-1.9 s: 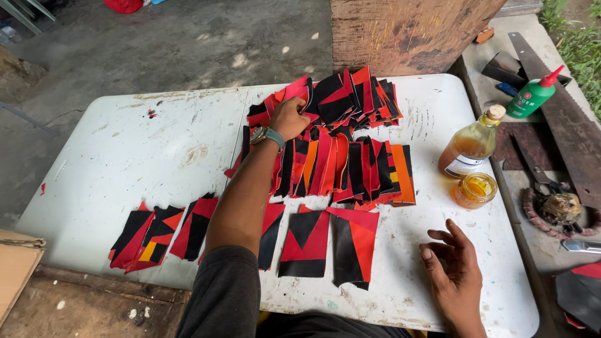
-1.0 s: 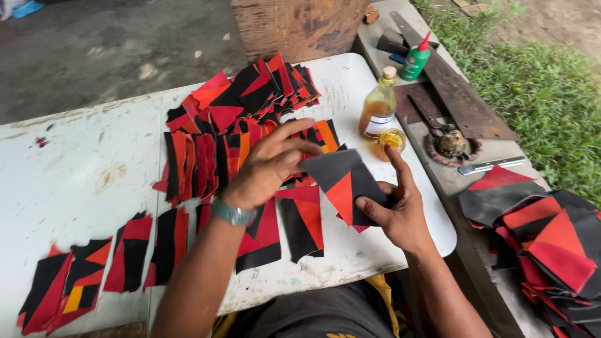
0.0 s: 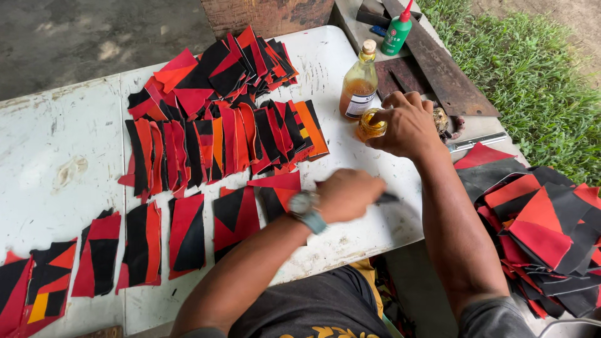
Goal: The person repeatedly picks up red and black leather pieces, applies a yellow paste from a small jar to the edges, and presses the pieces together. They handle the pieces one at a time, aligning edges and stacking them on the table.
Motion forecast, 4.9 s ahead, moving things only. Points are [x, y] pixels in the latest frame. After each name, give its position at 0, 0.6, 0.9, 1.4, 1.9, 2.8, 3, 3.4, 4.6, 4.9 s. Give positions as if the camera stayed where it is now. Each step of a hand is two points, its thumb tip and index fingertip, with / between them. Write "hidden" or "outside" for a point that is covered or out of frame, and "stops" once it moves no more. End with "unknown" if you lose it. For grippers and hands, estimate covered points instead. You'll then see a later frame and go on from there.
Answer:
black leather piece with orange triangle: [380, 196] [323, 172] [312, 162] [339, 178] [349, 181] [333, 178] [331, 173] [355, 179] [354, 174] [353, 174]
left hand: [371, 199]/[373, 195] [330, 172]/[334, 147] [320, 161]/[325, 153] [344, 185]/[353, 168] [353, 188]/[362, 169] [343, 183]/[347, 160] [338, 174]/[345, 162] [358, 180]/[367, 165] stops
right hand: [370, 147]/[373, 125] [377, 149]/[380, 128] [399, 154]/[398, 133] [393, 209]/[379, 164] [394, 199]/[388, 156] [385, 144]/[392, 121] [408, 147]/[412, 120] [436, 215]/[413, 163] [396, 226]/[395, 182] [416, 239]/[407, 185]

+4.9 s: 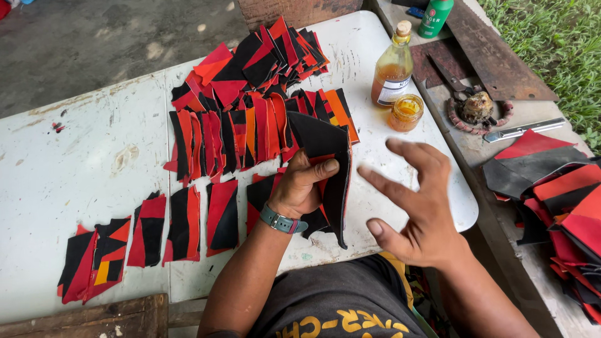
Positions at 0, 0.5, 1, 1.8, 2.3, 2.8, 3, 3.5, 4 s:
black leather piece with orange triangle: [329, 161] [325, 158] [306, 145] [329, 155] [319, 152] [319, 151] [311, 148] [301, 140] [323, 136]
left hand: [334, 164]/[342, 150] [332, 155]/[335, 141] [313, 167]/[321, 148] [335, 173]/[344, 152] [327, 170]/[335, 156] [327, 172]/[335, 150] [322, 167]/[330, 149] [312, 161]/[320, 144] [334, 157]/[340, 138]
right hand: [368, 225]/[365, 171] [359, 195]/[399, 127] [409, 130]/[413, 108] [378, 215]/[365, 159] [362, 215]/[355, 161] [353, 205]/[348, 152] [382, 191]/[390, 156] [390, 129]/[398, 103] [425, 211]/[413, 167]

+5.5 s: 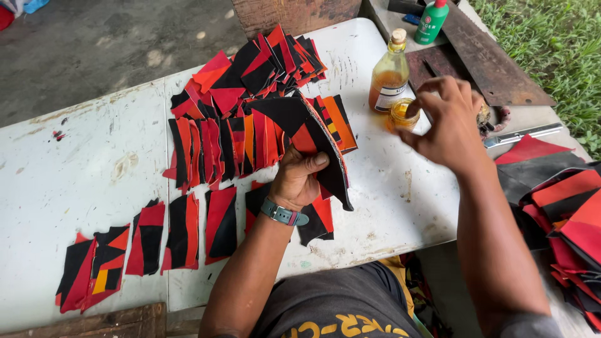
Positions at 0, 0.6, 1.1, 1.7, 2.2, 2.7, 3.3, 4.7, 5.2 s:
black leather piece with orange triangle: [308, 139] [305, 135] [309, 141] [303, 138] [292, 136] [302, 146] [321, 125] [327, 133] [306, 129]
left hand: [322, 156]/[323, 133] [320, 150]/[322, 131] [319, 157]/[326, 138] [319, 150]/[320, 133] [312, 150]/[306, 130] [321, 158]/[328, 146] [328, 144]/[337, 126] [334, 151]/[340, 132] [314, 147]/[321, 132]
right hand: [397, 134]/[403, 114] [367, 234]/[360, 189] [357, 230]/[355, 183] [350, 224]/[364, 185] [350, 238]/[358, 204] [356, 250]/[353, 194] [407, 130]/[409, 111] [378, 236]/[364, 194] [404, 135]/[410, 108]

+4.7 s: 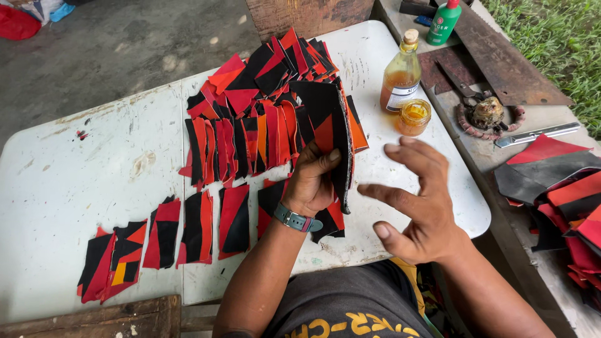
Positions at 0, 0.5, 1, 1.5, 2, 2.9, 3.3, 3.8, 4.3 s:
black leather piece with orange triangle: [330, 134] [311, 131] [317, 126] [335, 124] [332, 135] [321, 134] [338, 158] [335, 161] [323, 145]
left hand: [336, 151]/[342, 134] [317, 147]/[325, 134] [327, 144]/[332, 132] [343, 141]/[350, 124] [339, 153]/[349, 139] [330, 151]/[338, 139] [331, 187]/[346, 158] [331, 189]/[344, 165] [323, 164]/[331, 154]
right hand: [373, 228]/[361, 189] [405, 137]/[412, 111] [419, 140]/[427, 116] [388, 233]/[372, 187] [367, 221]/[363, 173] [370, 273]/[358, 220] [363, 214]/[360, 160] [382, 197]/[370, 135] [356, 247]/[342, 202]

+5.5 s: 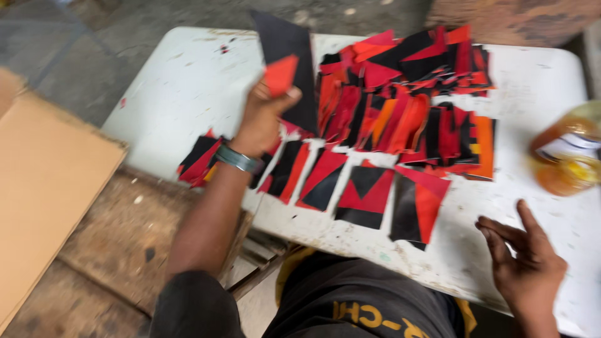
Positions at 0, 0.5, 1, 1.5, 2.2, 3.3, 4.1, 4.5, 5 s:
black leather piece with orange triangle: [286, 71] [154, 122] [178, 125] [279, 93] [296, 101] [282, 97] [274, 102] stops
black leather piece with red-orange stripe: [423, 54] [423, 54] [423, 54] [423, 54] [423, 54] [423, 54] [447, 39] [452, 35] [463, 173]
left hand: [298, 92]/[294, 65] [155, 135]/[144, 127] [168, 135]/[161, 124] [271, 99]/[268, 89] [293, 106]/[289, 98] [285, 99]/[264, 78] [452, 40]/[442, 50] [443, 23]/[448, 7] [457, 149]/[475, 130]
right hand: [488, 232]/[523, 202] [458, 225]/[477, 208] [440, 224]/[466, 209] [445, 223]/[472, 203] [455, 222]/[481, 198] [455, 219]/[482, 194] [481, 213]/[506, 186] [482, 217]/[513, 191] [472, 194]/[538, 144]

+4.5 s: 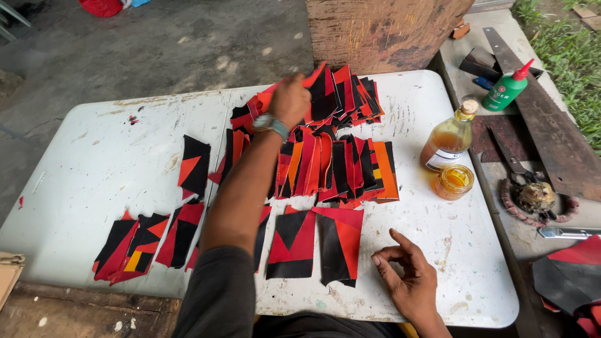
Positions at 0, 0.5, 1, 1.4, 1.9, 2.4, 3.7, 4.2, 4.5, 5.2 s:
black leather piece with red-orange stripe: [317, 91] [341, 229] [434, 291] [431, 295] [358, 238] [355, 214] [362, 252] [349, 257] [345, 259] [344, 258]
left hand: [303, 86]/[303, 72] [309, 227]/[322, 203] [399, 292]/[408, 287] [410, 291]/[411, 292] [356, 231]/[369, 220] [349, 219]/[349, 205] [366, 260]/[386, 232] [347, 265]/[364, 243] [344, 273]/[363, 245] [340, 263]/[353, 250]
right hand: [376, 262]/[394, 231] [343, 260]/[382, 199] [440, 233]/[459, 200] [416, 218]/[431, 193] [442, 265]/[451, 236] [372, 283]/[423, 239] outside/[441, 284] [376, 320]/[376, 267] [377, 308]/[390, 257] [352, 320]/[358, 279]

